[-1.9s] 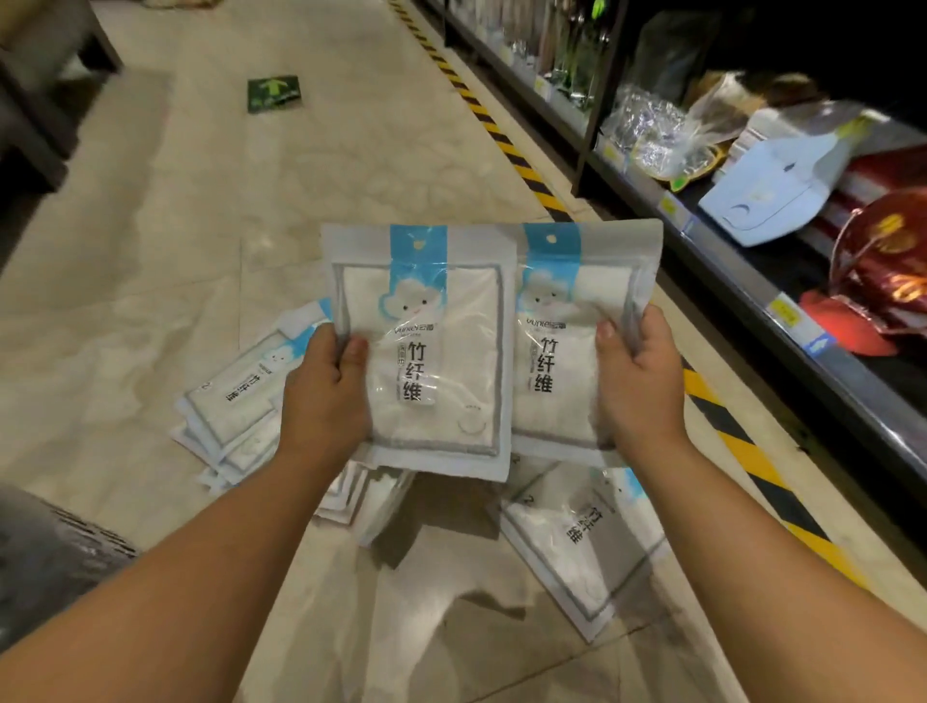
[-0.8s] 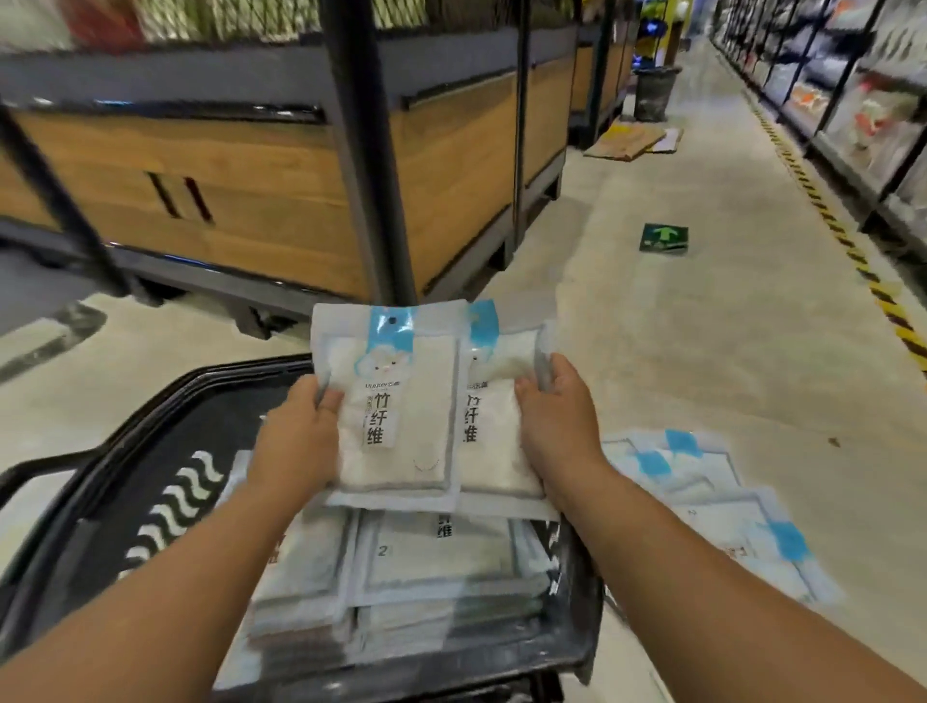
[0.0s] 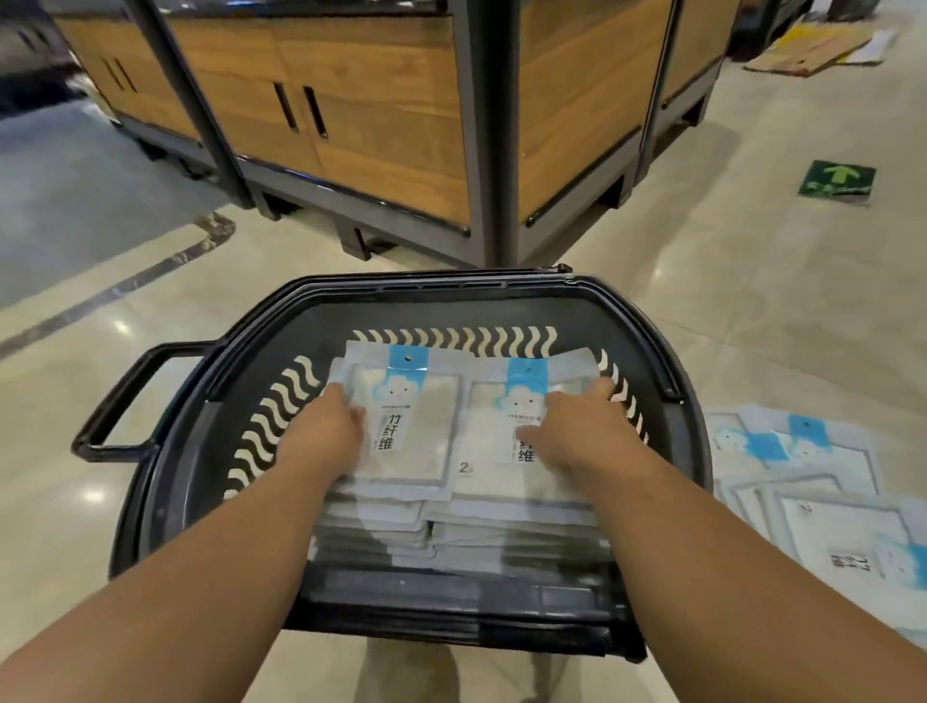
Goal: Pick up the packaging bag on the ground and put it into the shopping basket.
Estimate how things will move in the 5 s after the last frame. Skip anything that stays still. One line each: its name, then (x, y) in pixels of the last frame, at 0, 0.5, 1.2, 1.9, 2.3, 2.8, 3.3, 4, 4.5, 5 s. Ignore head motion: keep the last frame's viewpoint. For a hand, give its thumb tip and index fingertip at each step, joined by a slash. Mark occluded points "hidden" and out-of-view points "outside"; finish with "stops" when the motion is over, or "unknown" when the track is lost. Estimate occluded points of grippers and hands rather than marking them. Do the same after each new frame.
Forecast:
black shopping basket: (413, 457) (413, 457) (413, 457) (475, 432) (601, 408) (601, 416) (514, 423) stops
white and blue cloth packet: (398, 423) (419, 434) (545, 403) stops
white and blue cloth packet: (519, 438) (534, 442) (689, 422) stops
left hand: (355, 402)/(341, 406) (392, 412)/(383, 378) (470, 419)/(410, 374) (310, 399)/(248, 395) (417, 349)/(369, 354) (448, 319)/(382, 311) (732, 342)/(688, 272) outside outside/(861, 678) outside/(773, 674)
right hand: (526, 431)/(554, 411) (508, 456)/(544, 390) (549, 395)/(569, 368) (707, 359)/(719, 323) (805, 355)/(817, 335) (792, 374)/(854, 350) outside outside outside outside

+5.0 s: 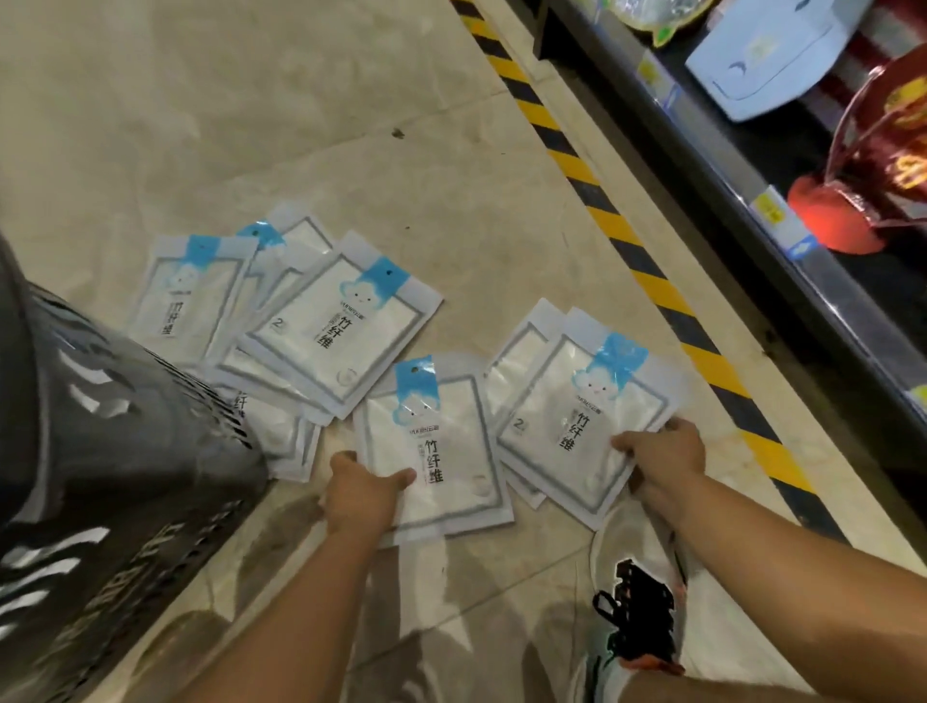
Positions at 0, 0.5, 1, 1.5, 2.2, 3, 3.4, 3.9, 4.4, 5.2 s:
white and blue cloth packet: (430, 452) (476, 387) (382, 83) outside outside outside outside outside hidden hidden
white and blue cloth packet: (582, 416) (597, 371) (626, 16) outside outside outside stops
white and blue cloth packet: (517, 370) (517, 370) (517, 370) (517, 370) (517, 370) (517, 370) (517, 370) (517, 370) (517, 370) (526, 409)
left hand: (413, 474)/(357, 465) (422, 388)/(419, 393) (268, 119)/(268, 145) unknown
right hand: (601, 440)/(647, 421) (630, 350)/(627, 329) outside unknown

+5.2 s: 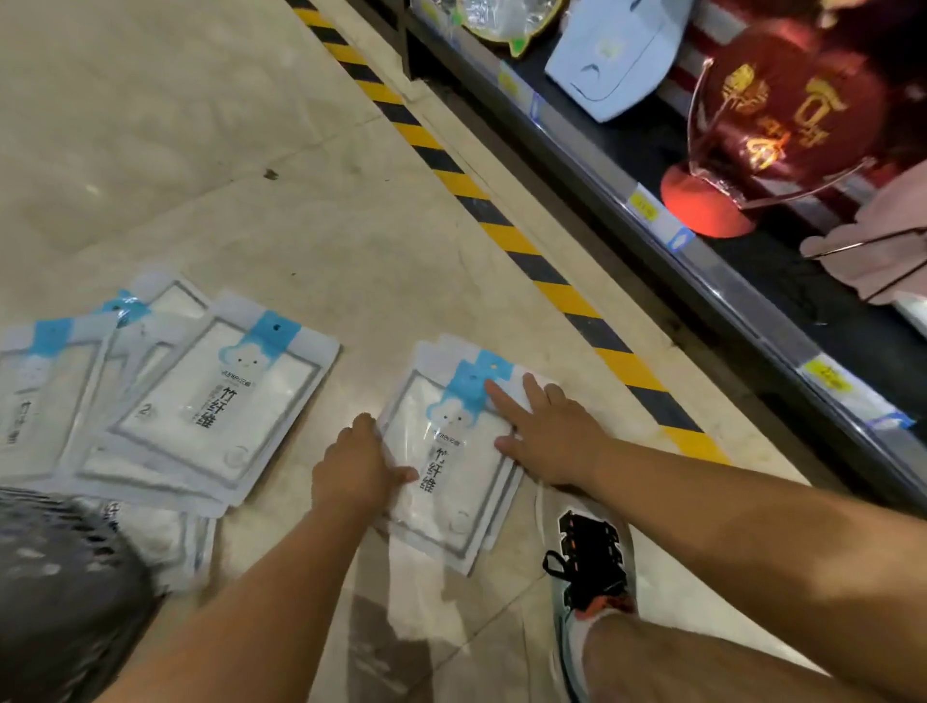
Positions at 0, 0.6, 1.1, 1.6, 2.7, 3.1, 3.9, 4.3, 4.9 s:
white and blue cloth packet: (439, 454) (329, 503) (351, 503) (298, 316) hidden outside outside stops
white and blue cloth packet: (500, 435) (458, 434) (446, 412) (445, 245) hidden outside outside stops
left hand: (417, 472)/(374, 437) (296, 538)/(285, 533) (306, 527)/(288, 535) (232, 335)/(238, 360) unknown
right hand: (496, 436)/(492, 379) (485, 446)/(485, 351) (474, 411)/(477, 398) (464, 227)/(457, 206) unknown

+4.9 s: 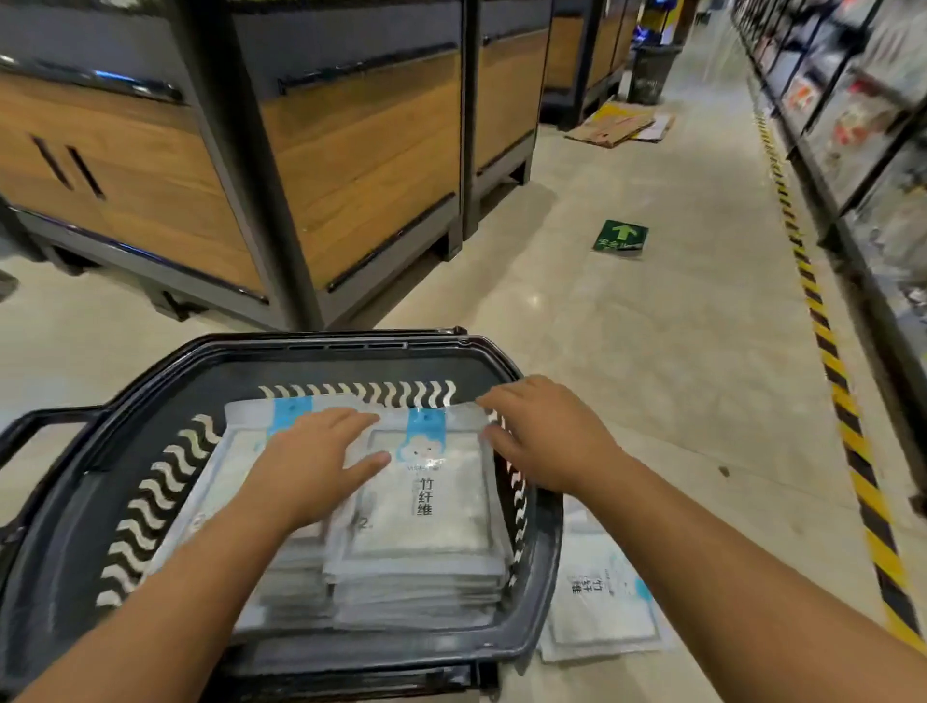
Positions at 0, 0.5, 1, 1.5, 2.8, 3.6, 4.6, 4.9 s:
black shopping basket: (282, 522) (282, 522) (282, 522) (282, 522) (282, 522) (282, 522) (375, 501) (350, 493)
white and blue cloth packet: (597, 587) (597, 587) (597, 587) (671, 636) (879, 506) (389, 452) (365, 406) (365, 406)
white and blue cloth packet: hidden hidden hidden (582, 575) (714, 446) (302, 405) (240, 462) (240, 462)
left hand: (396, 449)/(383, 408) (686, 435)/(656, 389) (595, 589)/(569, 537) (595, 614)/(588, 610) (716, 493)/(728, 491) (274, 435)/(284, 425) (142, 491)/(70, 478) (98, 509)/(34, 533)
right hand: (492, 421)/(482, 395) (729, 524)/(729, 474) (681, 665)/(692, 614) (662, 657)/(745, 622) (911, 505)/outside (438, 417)/(437, 412) (483, 441)/(522, 374) (505, 423)/(508, 397)

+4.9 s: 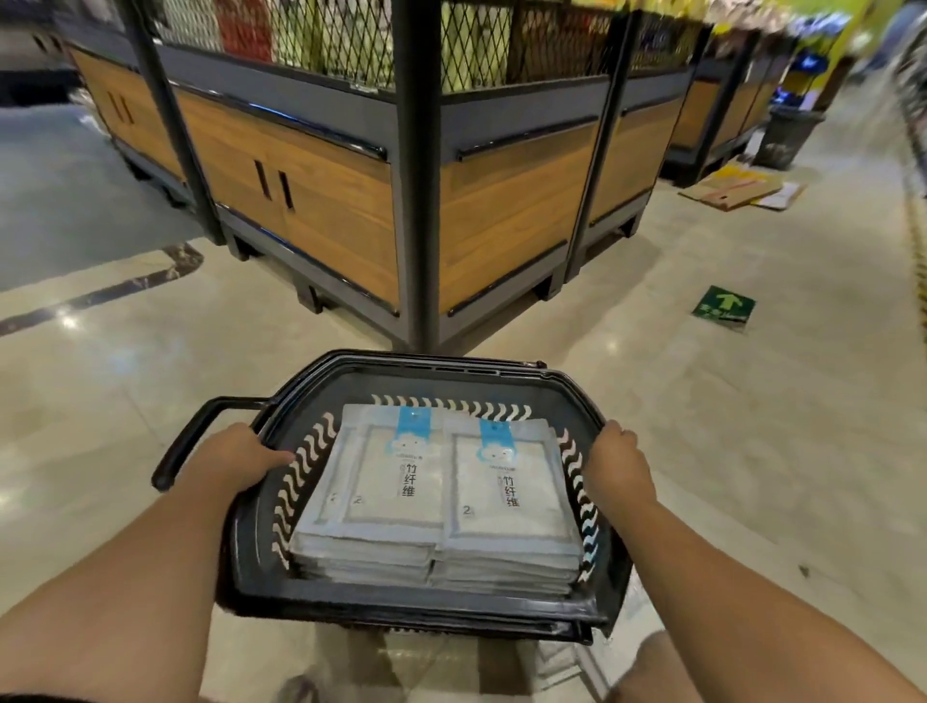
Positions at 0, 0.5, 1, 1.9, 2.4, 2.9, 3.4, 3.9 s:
black shopping basket: (427, 493) (422, 471) (421, 473) (415, 454) stops
white and blue cloth packet: (592, 504) (592, 504) (592, 504) (592, 504) (592, 504) (592, 504) (611, 593) (623, 613)
white and blue cloth packet: hidden hidden hidden (679, 649) (679, 649) (679, 649) (708, 686) (732, 695)
left hand: (295, 458)/(254, 464) (254, 463)/(222, 481) (332, 388)/(281, 363) (651, 478)/(619, 410) (663, 552)/(652, 488) (596, 582)/(582, 532) (595, 628)/(569, 578) (580, 603)/(580, 600)
right hand: (602, 467)/(607, 445) (538, 389)/(536, 375) (513, 396)/(538, 354) (763, 498)/(816, 443) (745, 653)/(787, 610) (646, 687)/(660, 660) outside outside

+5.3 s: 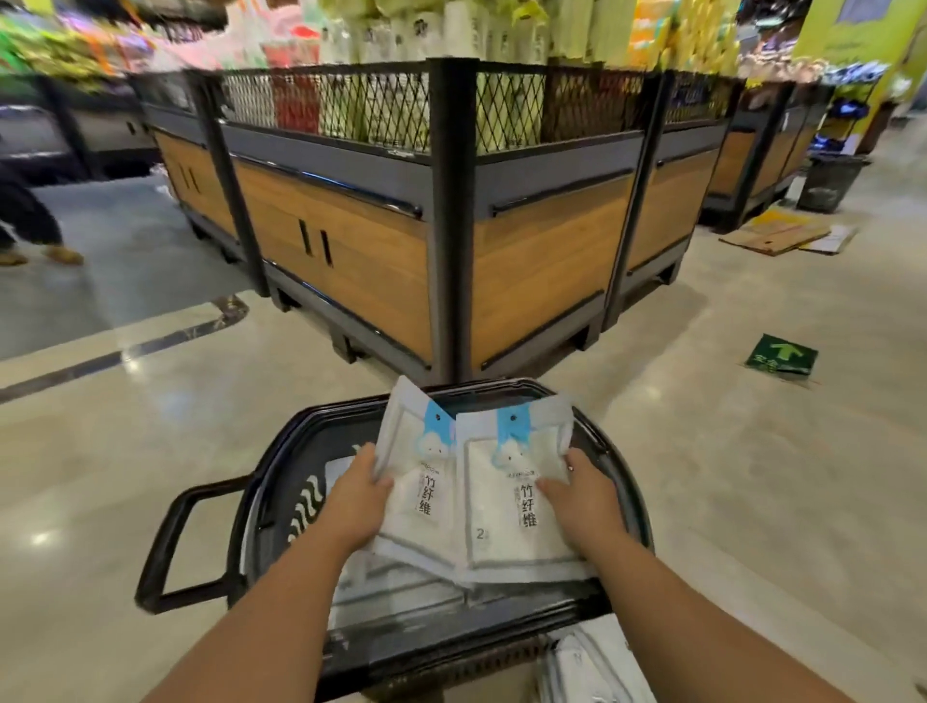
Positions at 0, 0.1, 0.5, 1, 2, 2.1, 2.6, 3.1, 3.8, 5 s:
white and blue cloth packet: (420, 481) (409, 495) (393, 511) (399, 512) (399, 512) (399, 512) (399, 512) hidden hidden hidden
white and blue cloth packet: (519, 490) (510, 502) (504, 503) (518, 500) stops
white and blue cloth packet: (640, 641) (640, 641) (640, 641) (640, 641) (640, 641) (640, 641) (640, 641) (640, 641) (640, 641) (766, 668)
white and blue cloth packet: (759, 682) (759, 682) (759, 682) (759, 682) (759, 682) (759, 682) (759, 682) (759, 682) (759, 682) outside
left hand: (387, 476)/(381, 473) (375, 487)/(371, 480) (356, 519)/(327, 490) (437, 538)/(427, 493) (447, 534)/(427, 499) (455, 520)/(435, 488) (605, 472)/(583, 420) (800, 589)/(791, 530) outside/(637, 671) (729, 626)/(712, 618)
right hand: (541, 482)/(549, 465) (531, 493)/(541, 474) (506, 494)/(518, 466) (497, 515)/(481, 484) (524, 503)/(525, 473) (539, 490)/(538, 461) (721, 516)/(732, 466) outside outside outside

